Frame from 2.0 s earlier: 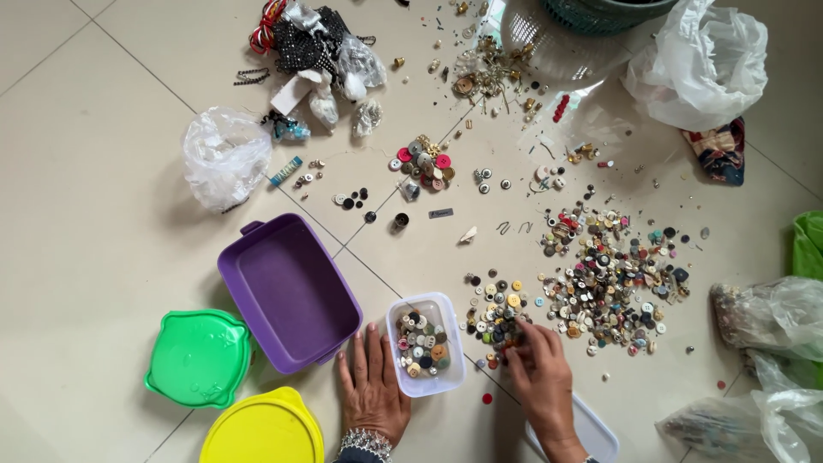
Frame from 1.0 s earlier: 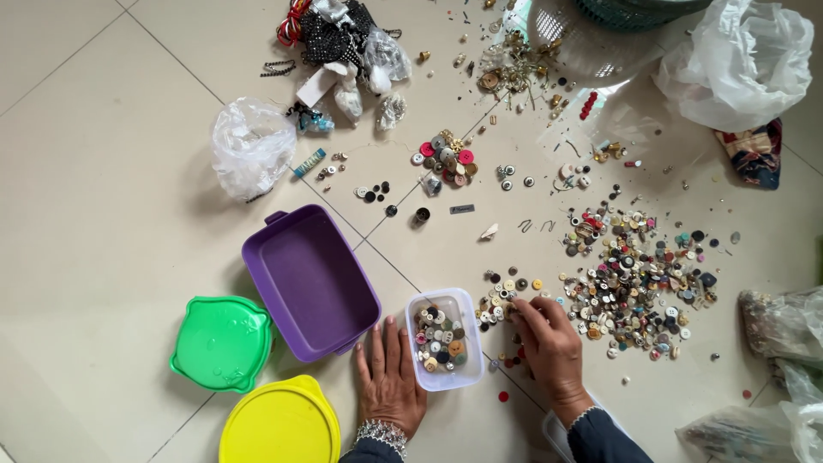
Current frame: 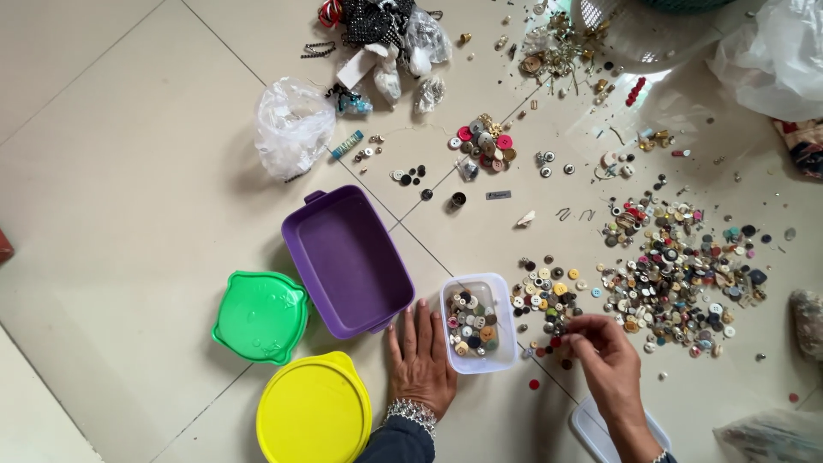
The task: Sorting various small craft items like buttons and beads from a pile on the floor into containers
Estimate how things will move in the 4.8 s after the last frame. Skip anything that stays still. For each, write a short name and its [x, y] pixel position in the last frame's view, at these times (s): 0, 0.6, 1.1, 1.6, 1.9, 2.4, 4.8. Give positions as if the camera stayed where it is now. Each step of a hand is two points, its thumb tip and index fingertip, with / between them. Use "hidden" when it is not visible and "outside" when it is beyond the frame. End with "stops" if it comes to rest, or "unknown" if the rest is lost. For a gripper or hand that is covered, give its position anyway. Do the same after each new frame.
left hand: [449, 358]/[434, 310] [448, 356]/[433, 311] [453, 356]/[437, 310] [454, 352]/[437, 310] [453, 351]/[434, 310] [449, 351]/[437, 311] [434, 336]/[424, 308]
right hand: [577, 335]/[575, 323] [525, 359]/[522, 344] [556, 332]/[547, 322] [479, 318]/[459, 297] [520, 321]/[504, 310] [818, 378]/[792, 363] [756, 290]/[740, 276]

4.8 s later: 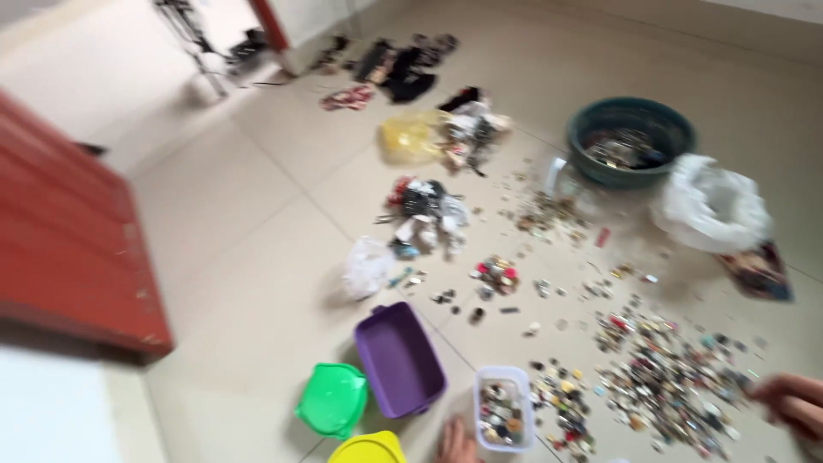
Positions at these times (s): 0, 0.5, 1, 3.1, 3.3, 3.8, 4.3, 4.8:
small translucent plastic bag: [368, 268] [376, 258] [403, 259] [438, 376] [428, 376] stops
bunch of small metal buttons: [413, 279] [413, 279] [413, 279] [413, 279] [413, 279] [413, 279] [447, 259] [430, 277]
left hand: [481, 450]/[470, 422] [398, 272]/[399, 243] [395, 283]/[396, 272] [428, 398]/[422, 397] [420, 393]/[412, 393] stops

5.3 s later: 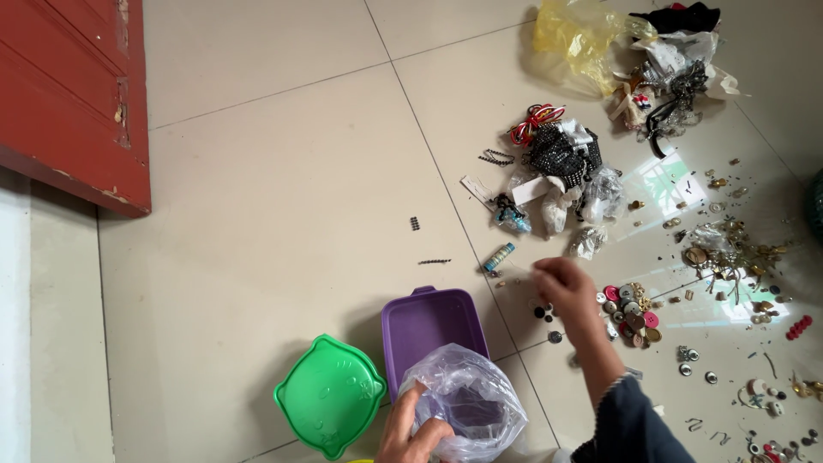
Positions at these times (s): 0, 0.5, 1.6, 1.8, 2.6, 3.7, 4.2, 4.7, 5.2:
small translucent plastic bag: [464, 403] [462, 404] [462, 404] [463, 405] [461, 407] [464, 423] [556, 453] outside [625, 432]
bunch of small metal buttons: [538, 273] [524, 286] [498, 278] [503, 280] [500, 277] [488, 407] hidden hidden hidden
left hand: [454, 443]/[444, 434] [450, 453]/[442, 433] [452, 460]/[448, 435] [452, 460]/[448, 435] [451, 462]/[444, 438] outside/[459, 455] outside outside outside
right hand: [538, 275]/[538, 269] [520, 288]/[523, 283] [493, 283]/[496, 274] [503, 284]/[504, 280] [495, 282]/[493, 274] [485, 425]/[475, 405] outside/[573, 433] outside/[660, 446] outside/[650, 423]

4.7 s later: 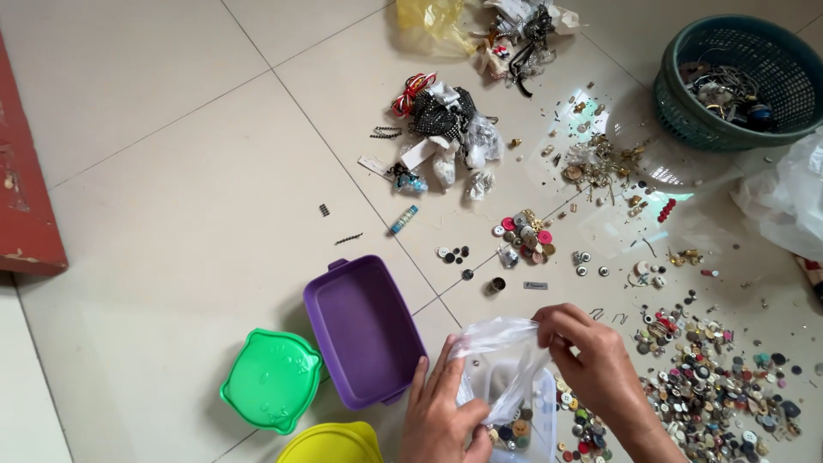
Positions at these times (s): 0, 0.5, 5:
small translucent plastic bag: [499, 364] [515, 330] [552, 337]
left hand: [479, 432]/[479, 419] [520, 358]/[504, 357] unknown
right hand: [547, 345]/[538, 331] [530, 355]/[538, 318] outside

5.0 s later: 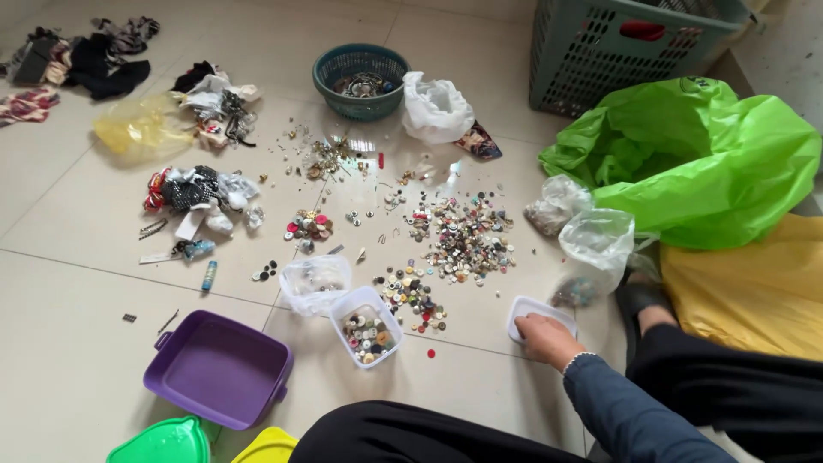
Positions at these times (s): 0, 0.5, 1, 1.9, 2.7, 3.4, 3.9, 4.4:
white rectangular container lid: [540, 320] [535, 300] stops
right hand: [531, 343]/[525, 335] [522, 311]/[517, 313] [518, 268]/[516, 261] [507, 265]/[506, 257] [471, 293]/[470, 286] [449, 316]/[419, 293] [426, 344]/[407, 328] [396, 336]/[393, 336]

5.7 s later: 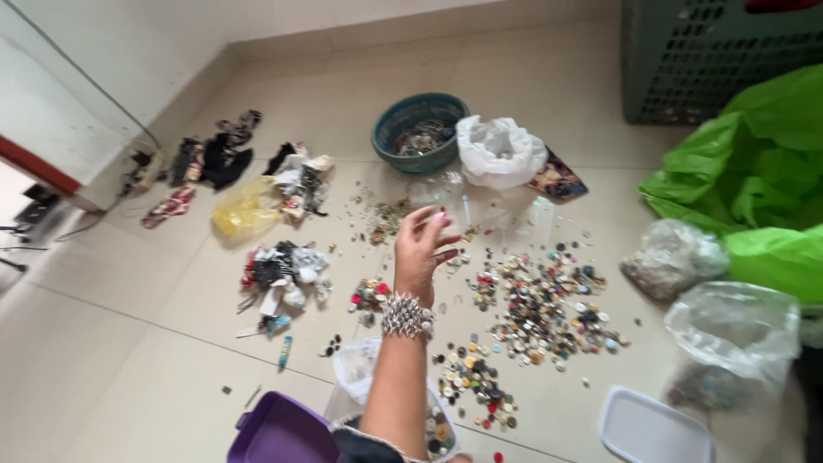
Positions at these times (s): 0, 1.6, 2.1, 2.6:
right hand: [433, 438]/[429, 431] [620, 232]/[611, 238] [573, 295]/[577, 291] [541, 320]/[540, 312]

